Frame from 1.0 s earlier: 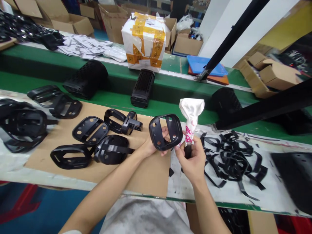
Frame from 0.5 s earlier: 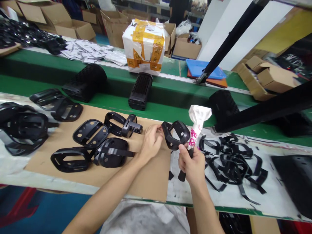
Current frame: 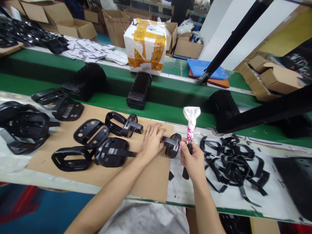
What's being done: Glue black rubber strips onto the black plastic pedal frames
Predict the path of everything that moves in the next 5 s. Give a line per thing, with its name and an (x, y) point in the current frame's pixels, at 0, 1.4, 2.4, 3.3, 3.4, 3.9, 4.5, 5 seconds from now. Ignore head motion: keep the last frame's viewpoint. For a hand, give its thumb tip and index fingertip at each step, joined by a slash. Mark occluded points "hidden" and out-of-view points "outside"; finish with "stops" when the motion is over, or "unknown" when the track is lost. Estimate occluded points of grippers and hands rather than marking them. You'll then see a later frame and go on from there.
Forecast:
hammer with white-wrapped head: (190, 135) (188, 164) (183, 166) (189, 164) stops
black plastic pedal frame: (172, 145) (173, 141) (171, 142) (162, 135) (166, 133) (179, 132) (174, 137) (169, 152)
left hand: (160, 140)/(167, 131) (160, 141)/(164, 131) (159, 141)/(163, 130) (163, 135)/(162, 139) (167, 138)/(164, 136) (165, 138)/(167, 139) (161, 132)/(162, 137) (165, 134)/(163, 145)
right hand: (180, 140)/(181, 141) (183, 173)/(181, 166) (180, 171)/(177, 167) (169, 136)/(165, 131) (171, 134)/(167, 130) (170, 136)/(170, 141) (180, 139)/(177, 124) (166, 141)/(164, 137)

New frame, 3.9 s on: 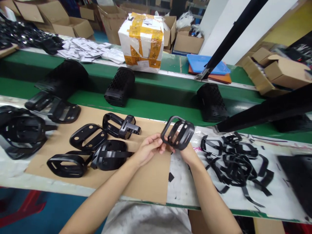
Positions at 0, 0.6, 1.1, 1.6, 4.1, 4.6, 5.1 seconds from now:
black plastic pedal frame: (178, 133) (173, 138) (168, 153) (166, 155) (28, 140) outside outside
left hand: (164, 140)/(166, 140) (159, 133)/(161, 138) (164, 136)/(162, 146) (162, 137)/(161, 150) outside outside (102, 125)/(105, 109)
right hand: (169, 137)/(169, 141) (179, 140)/(176, 124) (165, 142)/(163, 138) (166, 141)/(160, 140) unknown

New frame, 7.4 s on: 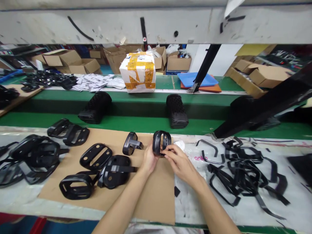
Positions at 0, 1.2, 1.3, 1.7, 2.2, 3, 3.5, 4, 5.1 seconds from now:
hammer with white-wrapped head: (180, 146) (180, 146) (180, 146) (180, 146) (180, 146) (180, 146) (189, 170) (183, 176) (188, 173)
black plastic pedal frame: (162, 143) (170, 164) (171, 165) (173, 166) (175, 162) (171, 153) (170, 149) stops
left hand: (158, 143)/(159, 144) (167, 143)/(167, 153) (168, 144)/(167, 154) (169, 146)/(168, 158) (168, 162)/(169, 168) unknown
right hand: (169, 155)/(161, 153) (174, 152)/(170, 148) (177, 153)/(170, 150) (178, 155)/(171, 149) (180, 153)/(177, 148) (188, 157)/(187, 147) (186, 173)/(185, 163) (181, 186)/(181, 172) (187, 184)/(188, 177)

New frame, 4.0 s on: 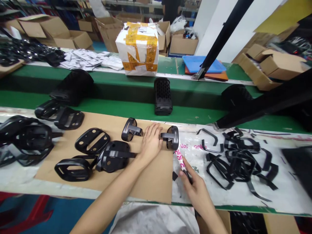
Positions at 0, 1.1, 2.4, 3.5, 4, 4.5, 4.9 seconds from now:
hammer with white-wrapped head: (182, 162) (187, 161) (179, 161) (189, 152) (187, 152) (191, 154) (189, 142)
black plastic pedal frame: (171, 138) (170, 138) (171, 137) (159, 145) (164, 143) (170, 141) (176, 139)
left hand: (159, 138)/(162, 128) (159, 138)/(163, 128) (159, 138)/(163, 128) (163, 134)/(163, 139) unknown
right hand: (179, 171)/(179, 158) (185, 170)/(185, 163) (182, 169)/(182, 162) (186, 164)/(187, 154) (184, 165)/(184, 154) (179, 161)/(182, 154) (178, 152)/(186, 162)

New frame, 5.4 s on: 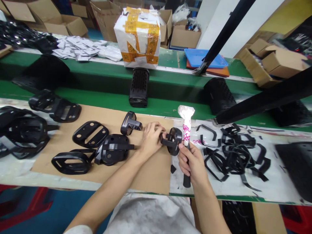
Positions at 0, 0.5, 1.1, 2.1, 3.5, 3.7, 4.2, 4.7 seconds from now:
hammer with white-wrapped head: (187, 135) (187, 154) (180, 155) (179, 156) (184, 152) stops
black plastic pedal frame: (173, 140) (171, 132) (171, 131) (171, 132) (174, 131) (176, 132) (176, 127) (166, 150)
left hand: (163, 134)/(165, 131) (159, 132)/(162, 125) (157, 133)/(162, 126) (157, 134)/(162, 126) (158, 127)/(162, 133) (161, 129)/(161, 136) (164, 130)/(167, 131) (163, 130)/(160, 141)
right hand: (179, 143)/(180, 146) (184, 167)/(183, 161) (178, 163)/(178, 153) (181, 160)/(179, 166) (179, 123)/(176, 119) (180, 125)/(178, 119) (183, 124)/(181, 119) (167, 135)/(164, 131)

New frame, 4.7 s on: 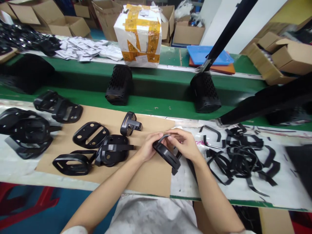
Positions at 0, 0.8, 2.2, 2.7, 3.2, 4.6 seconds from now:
black plastic pedal frame: (167, 152) (168, 149) (173, 152) outside outside hidden
black plastic pedal frame: (130, 124) (130, 124) (130, 124) (130, 124) (130, 124) (172, 129)
left hand: (164, 132)/(161, 142) (164, 131)/(161, 144) (176, 149)/(167, 149) outside outside (173, 127)/(171, 131)
right hand: (168, 136)/(165, 132) (169, 134)/(163, 133) (175, 140)/(167, 133) (168, 135)/(166, 134) (167, 133)/(165, 134) (190, 123)/(185, 117)

